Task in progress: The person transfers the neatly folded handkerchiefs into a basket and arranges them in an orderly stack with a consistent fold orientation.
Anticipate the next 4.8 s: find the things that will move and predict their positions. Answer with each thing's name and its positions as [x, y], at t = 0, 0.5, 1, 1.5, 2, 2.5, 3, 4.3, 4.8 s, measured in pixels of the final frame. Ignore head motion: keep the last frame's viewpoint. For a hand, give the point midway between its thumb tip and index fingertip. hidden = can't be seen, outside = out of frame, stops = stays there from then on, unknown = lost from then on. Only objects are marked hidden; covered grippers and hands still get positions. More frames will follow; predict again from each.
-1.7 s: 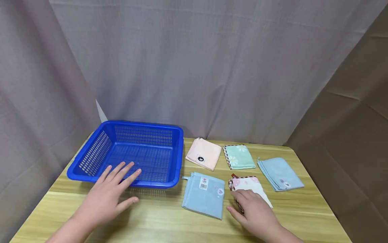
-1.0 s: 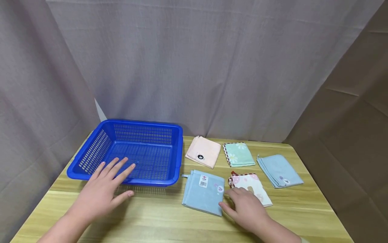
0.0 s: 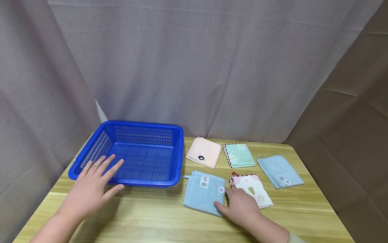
left hand: [132, 172] [127, 168] [121, 164] [117, 161] unknown
right hand: [226, 197] [227, 194] [226, 191] [226, 190] [227, 190] [226, 190] [224, 187] [221, 185] [222, 181]

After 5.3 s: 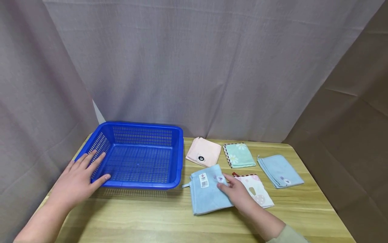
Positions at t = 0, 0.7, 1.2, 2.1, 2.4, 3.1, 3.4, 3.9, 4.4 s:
light blue folded handkerchief with barcode label: [210, 190] [214, 183] [216, 177] [215, 167] [211, 165] [202, 160] [196, 158] [188, 157] [182, 154]
right hand: [224, 178] [229, 171] [233, 165] [232, 158] [229, 155] [220, 150] [215, 149] [207, 147] [200, 144]

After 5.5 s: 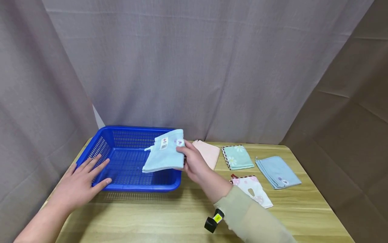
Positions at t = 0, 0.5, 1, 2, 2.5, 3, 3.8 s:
light blue folded handkerchief with barcode label: [166, 153] [159, 152] [153, 151] [147, 151] [144, 155] [145, 156] [146, 160]
right hand: [183, 143] [177, 142] [170, 143] [163, 141] [160, 145] [161, 147] [159, 153]

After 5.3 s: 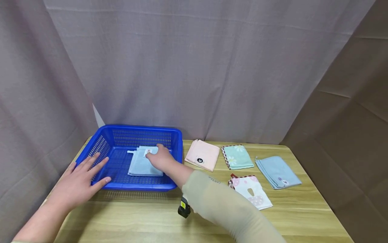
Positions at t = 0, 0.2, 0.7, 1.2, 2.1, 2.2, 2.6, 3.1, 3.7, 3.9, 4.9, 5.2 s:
right hand: [160, 149] [157, 150] [153, 154] [153, 156] [159, 160] [160, 161] [163, 165] [170, 168] [181, 173] [184, 174] [202, 184] [207, 186]

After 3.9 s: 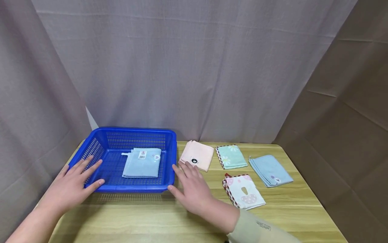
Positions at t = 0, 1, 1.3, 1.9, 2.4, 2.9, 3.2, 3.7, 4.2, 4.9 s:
right hand: [178, 174] [196, 184] [202, 186] [212, 189] [220, 189] [227, 188] [232, 186] [241, 181] [245, 180] [254, 180]

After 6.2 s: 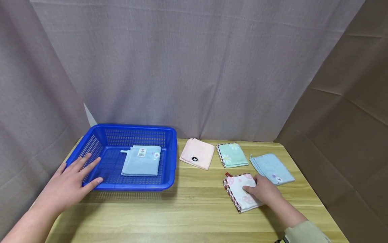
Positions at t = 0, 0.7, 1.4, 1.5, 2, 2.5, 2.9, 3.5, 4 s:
white and pink handkerchief with checkered trim: [244, 192] [245, 192] [242, 189] [242, 189] [243, 185] [242, 182] [240, 181] [238, 179] [235, 177]
right hand: [255, 184] [255, 182] [253, 177] [253, 177] [255, 174] [255, 171] [254, 170] [252, 168] [249, 165]

